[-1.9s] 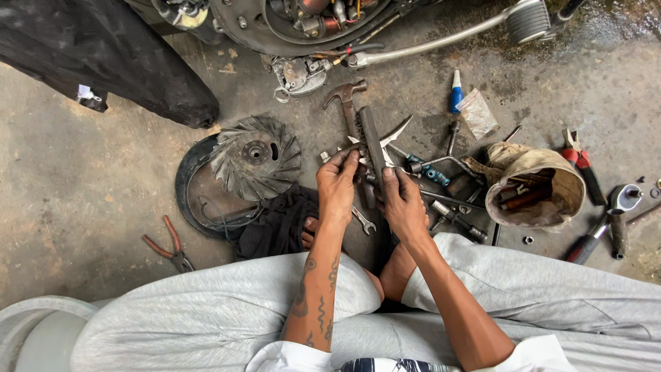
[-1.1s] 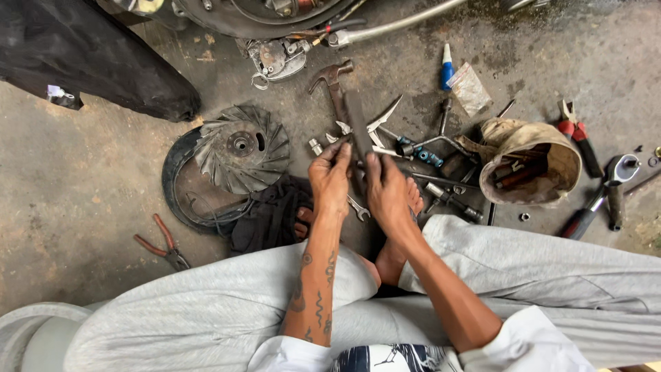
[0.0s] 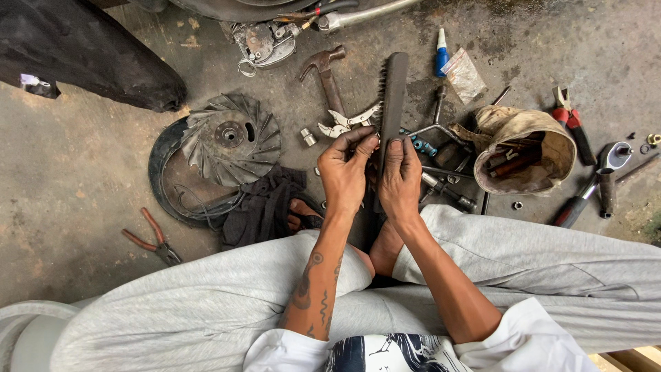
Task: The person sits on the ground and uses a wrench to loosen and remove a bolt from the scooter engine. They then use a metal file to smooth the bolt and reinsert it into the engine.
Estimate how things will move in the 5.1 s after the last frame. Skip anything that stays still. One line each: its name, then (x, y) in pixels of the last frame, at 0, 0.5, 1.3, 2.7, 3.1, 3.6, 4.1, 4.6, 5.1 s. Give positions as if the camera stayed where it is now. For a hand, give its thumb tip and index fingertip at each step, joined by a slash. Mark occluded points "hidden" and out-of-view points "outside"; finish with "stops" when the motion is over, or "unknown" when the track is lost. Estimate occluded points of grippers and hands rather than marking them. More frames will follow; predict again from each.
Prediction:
long dark wire brush: (391, 126) (395, 130) (384, 129) (366, 130) (384, 124) (378, 128) (390, 126) (387, 126) (380, 125)
small silver nut: (377, 137) (371, 132) (372, 132) (352, 125) (368, 131) stops
left hand: (380, 137)/(374, 128) (366, 134)/(371, 130) (372, 129)/(368, 127) (352, 130)/(357, 136) (371, 134)/(369, 122) (367, 131)/(364, 127) (363, 133)/(368, 136) (375, 142)/(370, 126) (371, 135)/(366, 129)
right hand: (394, 141)/(383, 152) (401, 140)/(385, 155) (393, 138)/(373, 155) (374, 136)/(363, 156) (392, 132)/(378, 151) (384, 134)/(368, 152) (400, 135)/(383, 146) (397, 133)/(381, 151) (390, 132)/(373, 150)

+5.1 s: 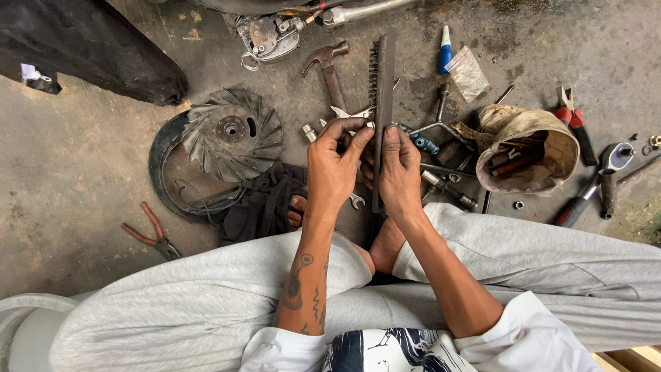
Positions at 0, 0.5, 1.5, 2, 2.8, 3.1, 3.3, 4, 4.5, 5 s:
long dark wire brush: (383, 122) (377, 126) (388, 120) (376, 124) (394, 123) (389, 125) (427, 116) (392, 125) (380, 137) (377, 131)
small silver nut: (370, 125) (359, 120) (372, 126) (361, 123) (364, 127) (352, 193) (346, 226) (350, 185) (355, 144) (361, 141)
left hand: (374, 132)/(369, 126) (357, 124)/(364, 141) (376, 130)/(371, 119) (362, 125)/(366, 133) (362, 135)/(364, 125) (352, 123)/(352, 124) (325, 140)/(327, 142) (361, 207)/(366, 209) (358, 149)/(356, 136) (367, 147)/(362, 133)
right hand: (393, 129)/(376, 147) (387, 136)/(373, 153) (397, 126)/(381, 144) (386, 132)/(368, 149) (405, 127)/(381, 145) (402, 125)/(378, 145) (438, 113)/(414, 131) (403, 133)/(380, 149) (392, 142)/(373, 158) (389, 143)/(372, 157)

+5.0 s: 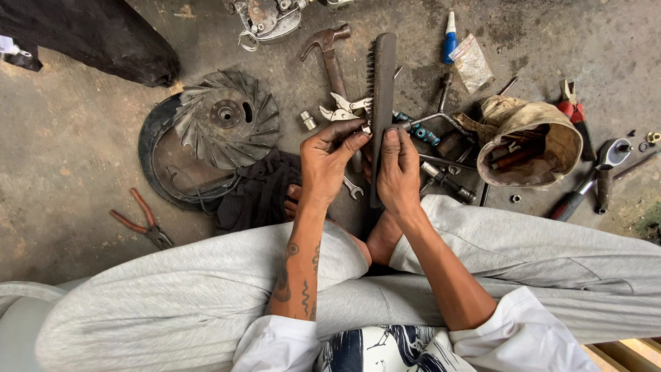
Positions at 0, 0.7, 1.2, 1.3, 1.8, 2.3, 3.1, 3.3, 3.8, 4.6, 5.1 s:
long dark wire brush: (381, 119) (377, 118) (380, 120) (379, 119) (377, 118) (373, 121) (389, 127) (394, 122) stops
small silver nut: (367, 129) (363, 122) (368, 123) (367, 122) (364, 122) (359, 125) (344, 123) (349, 128) (347, 130) outside outside
left hand: (370, 136)/(365, 121) (361, 126)/(357, 119) (364, 131)/(361, 113) (365, 132)/(361, 114) (360, 123)/(362, 115) (359, 123)/(361, 122) (339, 123)/(342, 120) (342, 123)/(346, 127) (348, 128)/(349, 131) (295, 57)/(300, 52) (286, 74)/(297, 72)
right hand: (393, 132)/(374, 146) (386, 125)/(370, 145) (390, 124)/(373, 140) (389, 123)/(371, 141) (386, 122)/(372, 131) (384, 121)/(367, 141) (394, 142)/(413, 138) (362, 137)/(371, 117) (350, 133)/(353, 123) outside outside

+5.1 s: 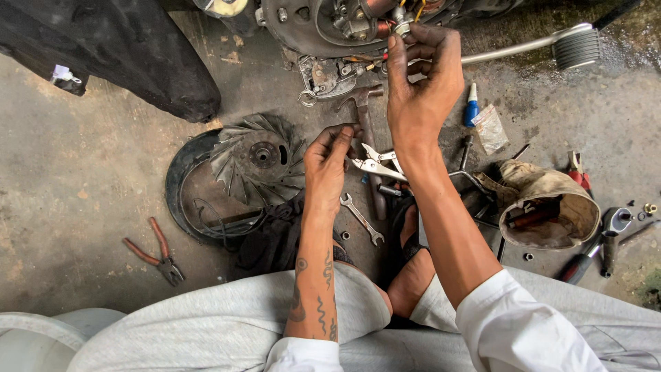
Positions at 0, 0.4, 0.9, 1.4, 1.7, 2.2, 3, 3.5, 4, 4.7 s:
small silver nut: (402, 29) (397, 27) (377, 151) (375, 192) (375, 187) (378, 187) (383, 184) (383, 184) (412, 92) (387, 84)
left hand: (348, 130)/(357, 129) (341, 135)/(350, 135) (374, 151)/(376, 147) (373, 192)/(370, 192) (369, 186)/(366, 187) (375, 182)/(370, 185) (380, 182)/(378, 183) (381, 181)/(380, 183) (396, 100)/(401, 87) (386, 83)/(388, 69)
right hand: (395, 38)/(412, 37) (392, 35)/(404, 38) (377, 162)/(386, 154) (378, 203)/(382, 195) (379, 204)/(386, 197) (379, 204)/(385, 200) (382, 197)/(390, 193) (384, 197)/(392, 191) (409, 101)/(423, 93) (384, 98)/(395, 83)

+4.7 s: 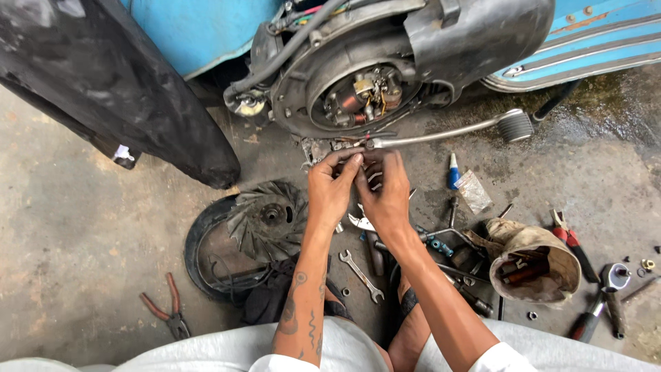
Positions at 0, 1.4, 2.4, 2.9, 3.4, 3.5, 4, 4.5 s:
small silver nut: (362, 157) (330, 171) (383, 111) (358, 197) (342, 251) (341, 247) (360, 237) (357, 238)
left hand: (360, 157)/(362, 147) (327, 173)/(332, 165) (382, 112)/(391, 117) (380, 129)/(387, 140) (346, 250)/(355, 241) (343, 245)/(346, 236) (354, 234)/(357, 245) (355, 233)/(356, 239)
right hand: (361, 167)/(367, 157) (360, 163)/(361, 161) (378, 232)/(377, 235) (377, 234)/(377, 238) (374, 237)/(373, 241) (374, 240)/(372, 242) (358, 254)/(363, 247) (359, 246)/(362, 243)

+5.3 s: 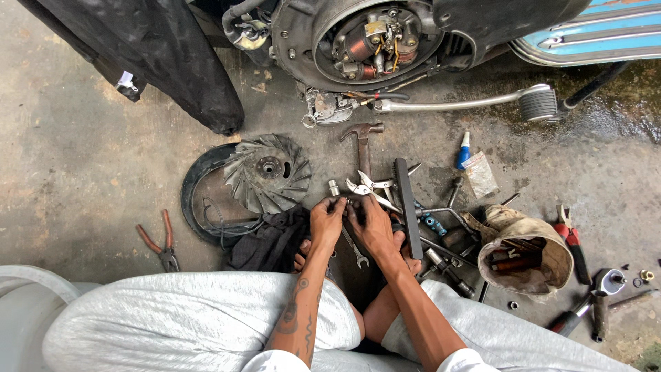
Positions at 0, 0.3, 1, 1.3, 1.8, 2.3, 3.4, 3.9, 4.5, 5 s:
small silver nut: (348, 202) (348, 203) (348, 204) (348, 204) (351, 202) (357, 186) (366, 60) (376, 81) (382, 157) (353, 189)
left hand: (344, 198)/(347, 201) (345, 201)/(347, 201) (345, 201)/(348, 202) (345, 201)/(347, 203) (350, 202)/(351, 201) (355, 184)/(355, 184) (353, 82)/(354, 56) (357, 96)/(362, 74) (380, 151)/(384, 141) (350, 186)/(353, 188)
right hand: (349, 209)/(357, 207) (348, 211)/(357, 206) (349, 214)/(354, 204) (349, 214)/(355, 204) (351, 211)/(357, 201) (353, 196)/(360, 188) (376, 73)/(381, 68) (383, 84)/(382, 69) (379, 163)/(388, 146) (354, 202)/(362, 186)

